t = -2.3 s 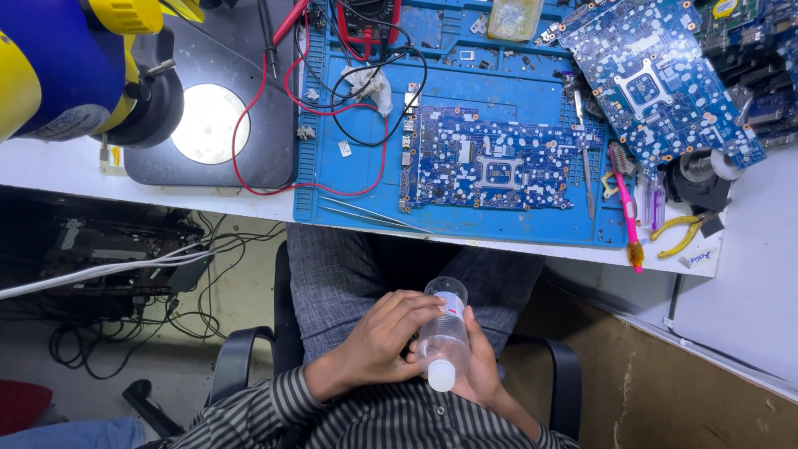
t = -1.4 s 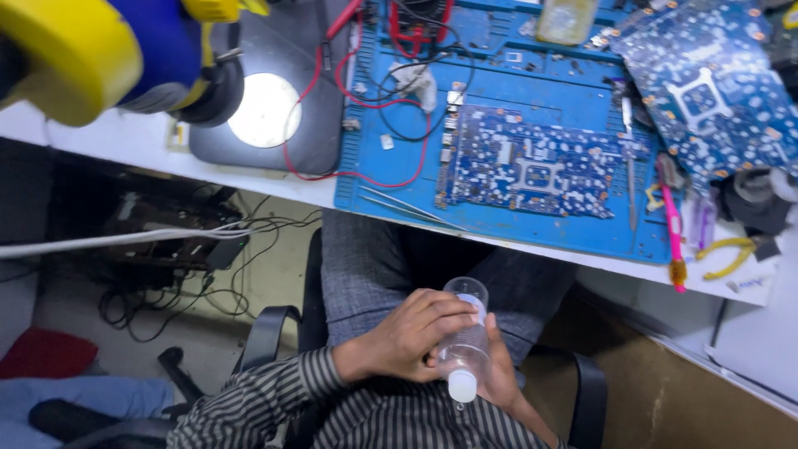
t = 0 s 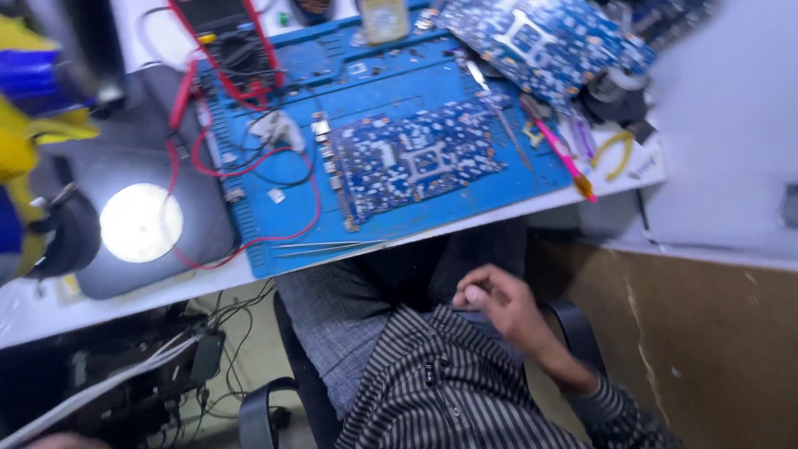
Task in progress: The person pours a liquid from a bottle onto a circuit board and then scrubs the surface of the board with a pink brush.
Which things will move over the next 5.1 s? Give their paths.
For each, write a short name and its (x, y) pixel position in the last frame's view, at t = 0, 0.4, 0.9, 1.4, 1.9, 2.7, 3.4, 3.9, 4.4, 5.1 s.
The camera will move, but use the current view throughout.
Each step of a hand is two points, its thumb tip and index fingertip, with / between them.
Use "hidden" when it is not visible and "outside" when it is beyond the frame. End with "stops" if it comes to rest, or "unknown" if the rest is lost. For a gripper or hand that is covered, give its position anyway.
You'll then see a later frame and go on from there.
pink toothbrush: (559, 150) (548, 137) (440, 199) (416, 211) (418, 213) (402, 210) (403, 202) (421, 200) (390, 209) (391, 210)
left hand: (126, 376)/(101, 371) (346, 295)/(341, 276) (358, 251)/(349, 230) (350, 247)/(346, 231) (345, 246)/(344, 231) (342, 245)/(341, 232) (344, 247)/(340, 234) (345, 143)/(354, 118) (361, 149)/(365, 101) (362, 147)/(368, 100)
right hand: (468, 283)/(460, 280) (555, 153)/(563, 150) (460, 216)/(452, 200) (448, 225)/(423, 211) (446, 215)/(428, 211) (442, 195)/(411, 204) (444, 188)/(409, 198) (456, 187)/(430, 195) (431, 187)/(405, 195) (435, 188)/(406, 196)

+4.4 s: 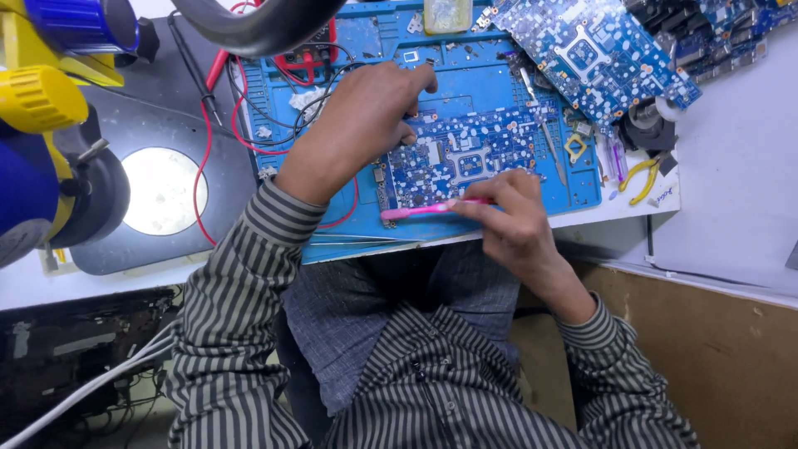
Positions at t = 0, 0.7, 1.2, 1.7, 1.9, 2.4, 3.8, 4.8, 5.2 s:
pink toothbrush: (441, 207) (441, 208) (459, 196) (447, 202) (427, 212) (445, 203) (581, 144) (572, 145) (602, 138)
left hand: (409, 140)/(426, 90) (410, 137)/(430, 91) (414, 142)/(427, 93) (409, 137)/(418, 100) (409, 137)/(418, 100) (408, 142)/(415, 106) (413, 142)/(418, 106) (414, 136)/(425, 102) (423, 142)/(443, 114)
right hand: (488, 190)/(460, 195) (489, 191)/(459, 196) (504, 187)/(472, 189) (492, 197)/(461, 201) (475, 207)/(449, 207) (482, 203)/(450, 201) (597, 158)/(589, 150) (585, 158)/(591, 149) (631, 156)/(636, 148)

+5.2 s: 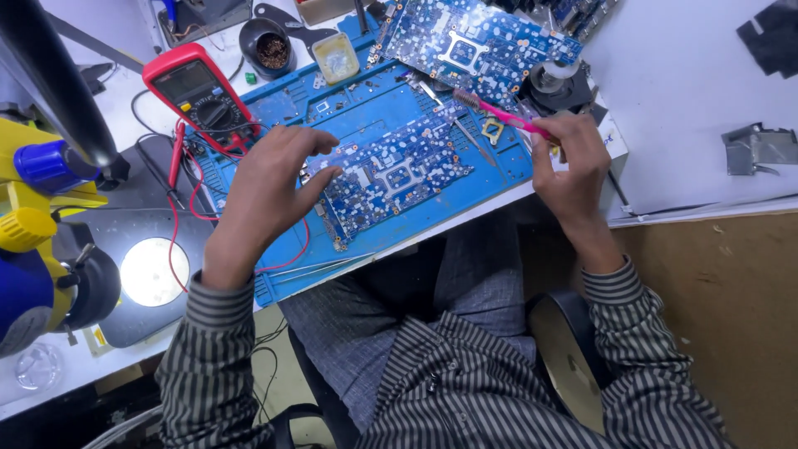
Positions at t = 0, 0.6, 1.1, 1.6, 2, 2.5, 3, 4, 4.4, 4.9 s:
pink toothbrush: (509, 118) (516, 135) stops
metal tweezers: (322, 266) (322, 266) (322, 266) (378, 244) (520, 195) (500, 202) (508, 184) (495, 170) stops
left hand: (333, 174)/(336, 148) (432, 343)/(429, 337) (425, 332)/(422, 324) (416, 335)/(418, 324) (421, 324)/(420, 319) (423, 261)/(423, 250) (421, 243)/(426, 240) stops
right hand: (532, 127)/(532, 119) (537, 146)/(540, 136) (346, 273)/(348, 259) (412, 239)/(407, 238) (563, 158)/(548, 172) (546, 163)/(510, 182) (521, 179)/(513, 179) (481, 174)/(475, 180) stops

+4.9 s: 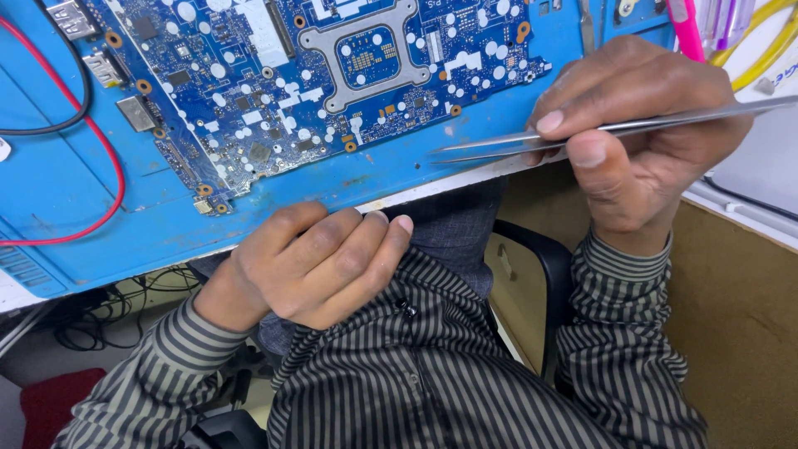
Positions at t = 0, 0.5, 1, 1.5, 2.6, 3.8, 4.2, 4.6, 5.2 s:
metal tweezers: (614, 131) (687, 118) (694, 126) (663, 143) (597, 179) (597, 190) (581, 192) (582, 193) (573, 200)
right hand: (582, 133)/(544, 118) (776, 116)/(713, 99) (751, 124)/(698, 106) (696, 147)/(652, 120) (563, 183)/(542, 160) (559, 194)/(542, 175) (557, 191)/(545, 172) (560, 197)/(551, 172) (540, 217)/(526, 186)

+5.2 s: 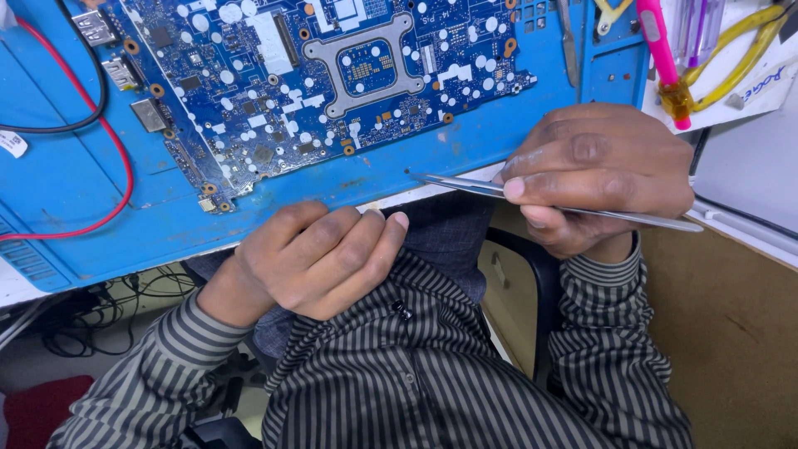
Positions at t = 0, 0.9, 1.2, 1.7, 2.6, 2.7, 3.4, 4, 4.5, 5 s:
metal tweezers: (555, 201) (561, 138) (561, 151) (569, 151) (560, 145) (561, 145) (561, 155) (406, 188) (397, 188) (393, 190)
tiny black chip: (407, 171) (407, 171) (407, 171) (407, 171) (410, 172) (410, 172) (404, 170) (255, 177) (263, 175) (265, 173)
left hand: (400, 226)/(399, 217) (380, 252)/(374, 252) (269, 282)/(259, 279) (227, 256)/(220, 247) (222, 245)/(219, 237) (222, 246)/(219, 236) (223, 246)/(221, 234) (246, 248)/(221, 247) (217, 213)/(197, 213) (215, 210)/(197, 211)
right hand: (526, 217)/(512, 188) (524, 158)/(511, 125) (513, 166)/(517, 133) (522, 172)/(521, 143) (519, 163)/(511, 138) (517, 164)/(511, 140) (524, 168)/(518, 144) (358, 188)/(344, 180) (352, 191)/(339, 185) (347, 195)/(333, 185)

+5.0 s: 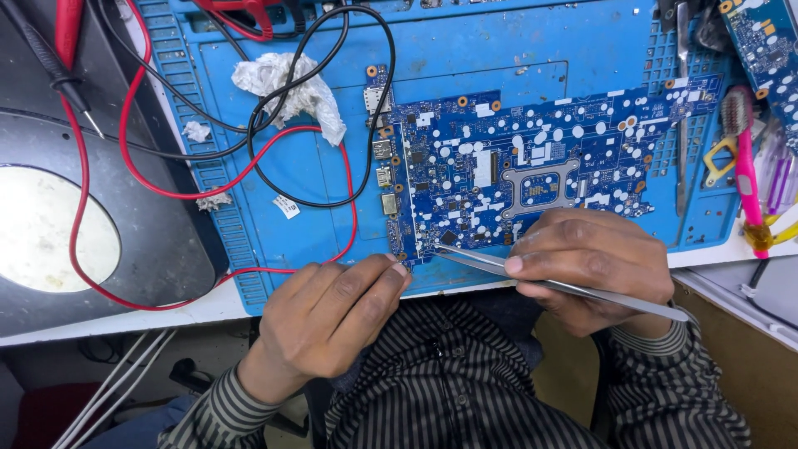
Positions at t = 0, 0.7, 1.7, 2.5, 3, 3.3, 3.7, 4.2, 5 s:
metal tweezers: (564, 283) (543, 286) (591, 309) (560, 287) (560, 273) (568, 266) (568, 256) (567, 260) (564, 263)
right hand: (518, 279)/(512, 271) (500, 288)/(495, 270) (537, 304)/(538, 287) (523, 289)/(516, 274) (519, 272)/(515, 257) (528, 265)/(524, 247) (533, 264)/(524, 239) (525, 262)/(522, 239) (525, 264)/(521, 245)

